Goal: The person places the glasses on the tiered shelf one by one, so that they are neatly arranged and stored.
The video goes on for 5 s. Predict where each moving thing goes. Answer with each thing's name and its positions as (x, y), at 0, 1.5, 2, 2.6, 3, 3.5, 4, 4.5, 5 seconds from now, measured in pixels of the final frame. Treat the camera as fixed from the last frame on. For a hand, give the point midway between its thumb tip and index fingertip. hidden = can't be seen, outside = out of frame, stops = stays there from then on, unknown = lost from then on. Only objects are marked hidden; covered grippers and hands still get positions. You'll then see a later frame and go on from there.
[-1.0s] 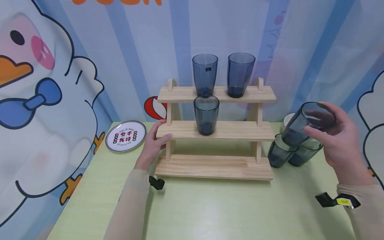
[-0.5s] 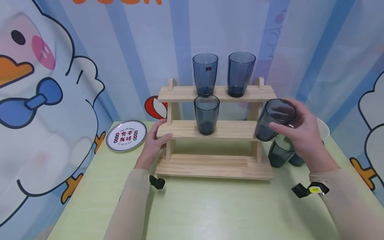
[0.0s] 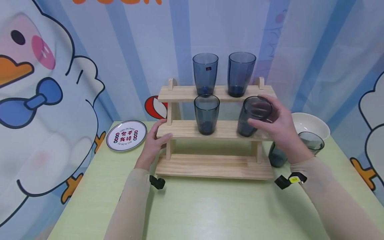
smoky blue glass tumbler: (253, 116) (244, 115) stops
right hand: (248, 109) (238, 105) (238, 105) (257, 109) (276, 112) (299, 119) (310, 124) (306, 131) (302, 134)

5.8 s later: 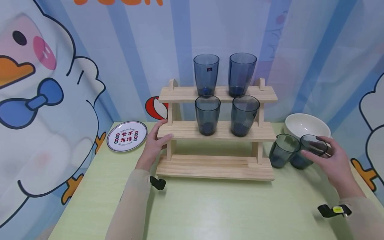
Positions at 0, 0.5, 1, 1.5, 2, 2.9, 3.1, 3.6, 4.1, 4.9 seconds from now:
smoky blue glass tumbler: (308, 151) (316, 160) (317, 164) (293, 162) (267, 157) (229, 155) (224, 155) (217, 154) (212, 154) (208, 154)
right hand: (300, 141) (308, 147) (308, 153) (286, 152) (262, 149) (226, 147) (221, 147) (214, 146) (207, 146) (205, 147)

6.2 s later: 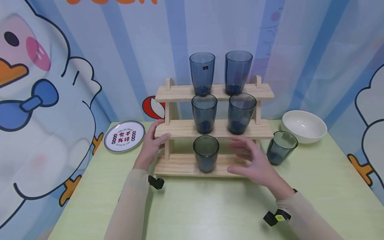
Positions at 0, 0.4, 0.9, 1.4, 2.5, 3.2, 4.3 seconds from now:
right hand: (227, 149) (247, 148) (280, 137) (285, 132) (274, 138) (276, 141) (271, 145)

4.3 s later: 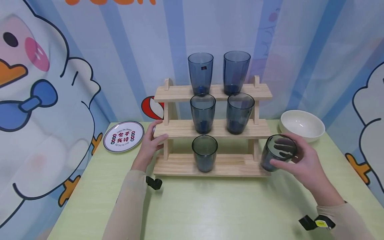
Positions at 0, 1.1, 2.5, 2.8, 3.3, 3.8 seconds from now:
smoky blue glass tumbler: (278, 153) (250, 153) (242, 154) stops
right hand: (269, 145) (243, 145) (235, 145) (235, 145) (234, 145) (239, 145)

